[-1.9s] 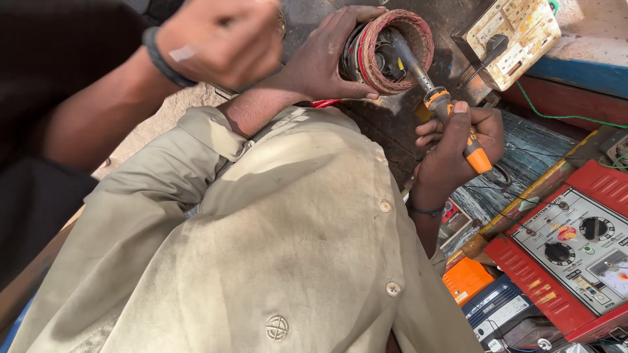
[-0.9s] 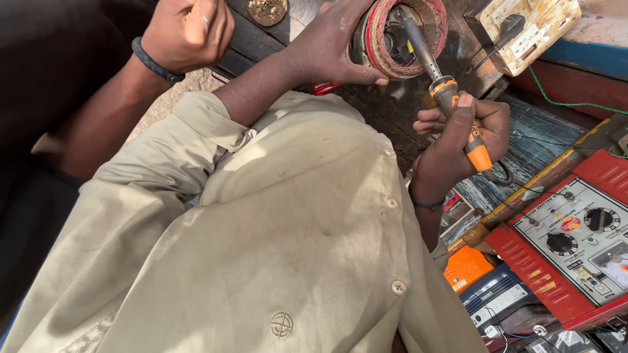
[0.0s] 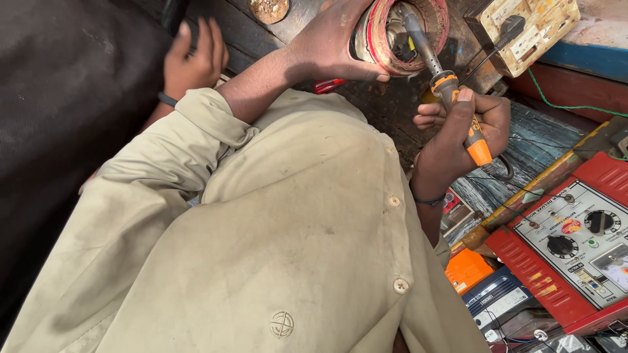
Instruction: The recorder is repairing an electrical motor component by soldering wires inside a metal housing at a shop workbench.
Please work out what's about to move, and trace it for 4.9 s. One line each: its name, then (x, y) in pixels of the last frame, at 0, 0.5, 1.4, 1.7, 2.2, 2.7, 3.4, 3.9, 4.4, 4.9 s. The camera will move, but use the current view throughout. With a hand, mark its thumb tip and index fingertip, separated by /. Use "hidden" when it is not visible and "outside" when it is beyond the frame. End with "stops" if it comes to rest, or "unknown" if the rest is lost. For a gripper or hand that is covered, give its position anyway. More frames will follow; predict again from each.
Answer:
orange and grey soldering iron: (447, 89) (453, 85) (445, 86) (444, 84) (434, 82) (437, 86) (435, 96) (429, 99) (440, 97) (450, 92)
right hand: (473, 90)/(465, 101) (481, 85)/(476, 98) (462, 88)/(465, 96) (460, 86)/(464, 95) (444, 86)/(451, 92) (441, 90)/(447, 95) (432, 104)/(441, 101) (426, 110)/(435, 107) (447, 106)/(450, 105) (466, 94)/(461, 104)

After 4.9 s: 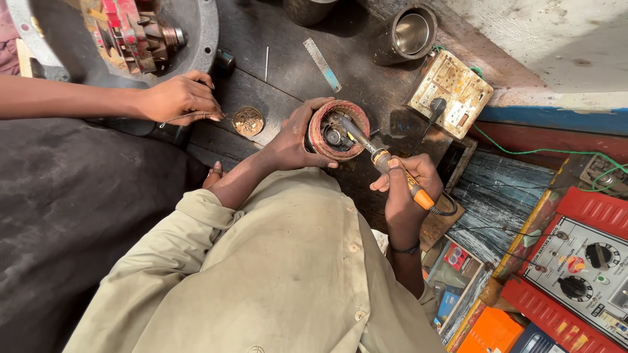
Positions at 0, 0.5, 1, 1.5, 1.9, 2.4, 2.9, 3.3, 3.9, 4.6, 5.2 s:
orange and grey soldering iron: (384, 161) (375, 161) (374, 162) (373, 165) (374, 165) (374, 164) (379, 152) (377, 151) (383, 145) stops
right hand: (395, 160)/(395, 167) (383, 165)/(385, 166) (381, 166)/(383, 166) (381, 167)/(384, 167) (383, 166)/(387, 171) (383, 165)/(384, 170) (386, 151)/(389, 155) (382, 150)/(388, 151) (386, 142)/(393, 147) stops

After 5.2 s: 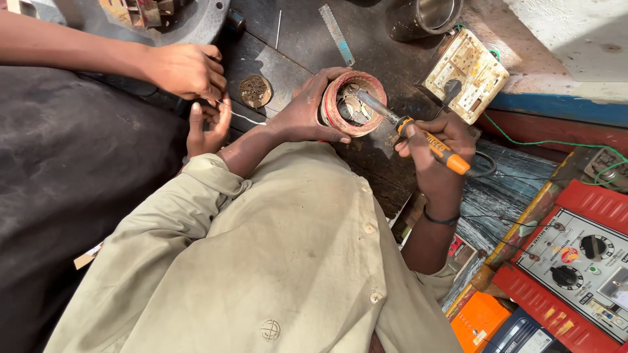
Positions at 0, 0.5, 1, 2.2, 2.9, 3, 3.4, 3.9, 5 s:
orange and grey soldering iron: (407, 127) (407, 128) (400, 130) (397, 137) (394, 140) (395, 140) (396, 141) (396, 139) (400, 135)
right hand: (414, 127)/(420, 130) (412, 129)/(419, 129) (401, 134)/(410, 132) (404, 136)/(408, 141) (403, 139)/(407, 148) (403, 139)/(407, 148) (405, 139)/(409, 147) (405, 138)/(409, 146) (413, 131)/(413, 142)

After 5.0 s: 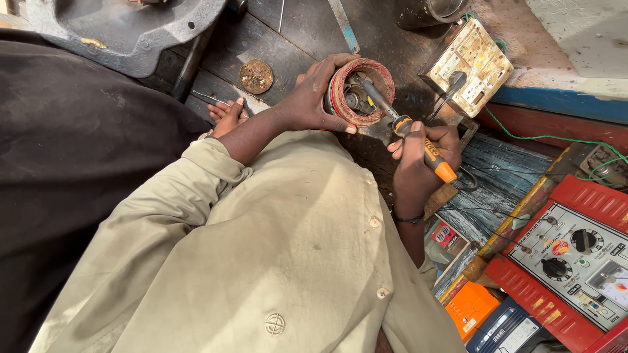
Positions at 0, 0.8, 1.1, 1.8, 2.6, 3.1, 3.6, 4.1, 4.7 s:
orange and grey soldering iron: (404, 127) (407, 122) (409, 118) (406, 114) (405, 113) (405, 117) (413, 116) (406, 122) (396, 122)
right hand: (419, 123)/(418, 135) (422, 115)/(422, 129) (424, 110)/(424, 123) (417, 104)/(421, 122) (416, 103)/(422, 121) (415, 106)/(419, 124) (425, 104)/(428, 120) (416, 113)/(422, 126) (403, 113)/(409, 128)

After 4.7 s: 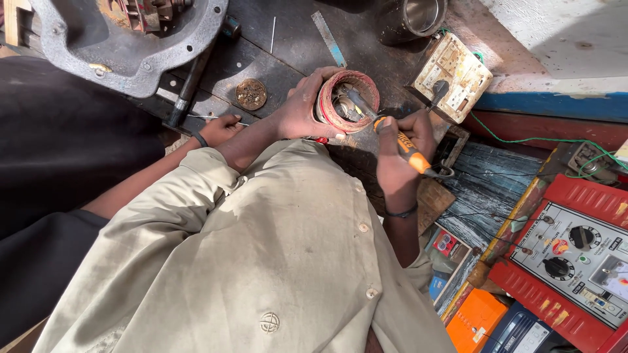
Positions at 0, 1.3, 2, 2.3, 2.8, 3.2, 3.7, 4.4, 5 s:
orange and grey soldering iron: (384, 126) (395, 120) (393, 124) (392, 127) (389, 134) stops
right hand: (390, 118)/(396, 132) (405, 111)/(412, 126) (407, 114)/(408, 128) (402, 119)/(404, 134) (399, 128)/(401, 141) (397, 136)/(399, 146) stops

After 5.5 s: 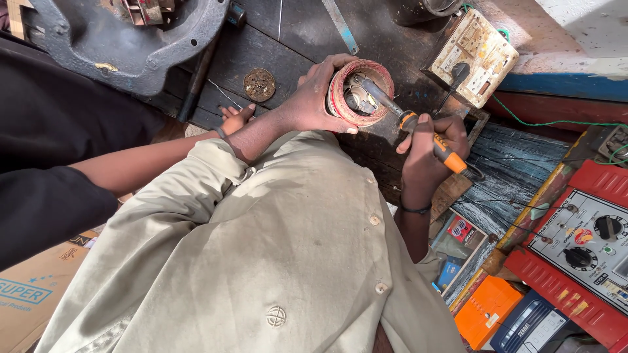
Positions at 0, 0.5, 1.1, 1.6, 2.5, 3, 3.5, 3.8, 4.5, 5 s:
orange and grey soldering iron: (410, 123) (410, 114) (409, 120) (402, 116) (402, 117) (403, 117) (403, 115) (402, 114) (405, 111) (408, 101)
left hand: (355, 133)/(354, 59) (357, 129)/(357, 57) (357, 122)/(357, 56) (356, 123)/(354, 54) (356, 124)/(356, 55) (357, 126)/(356, 55) (356, 122)/(356, 54) (356, 120)/(355, 53) (336, 93)/(329, 53) (310, 130)/(309, 126)
right hand: (427, 114)/(425, 132) (425, 105)/(424, 125) (421, 114)/(420, 126) (416, 111)/(416, 124) (413, 112)/(413, 126) (415, 111)/(416, 124) (416, 111)/(418, 123) (415, 112)/(415, 123) (417, 105)/(420, 119) (421, 94)/(425, 107)

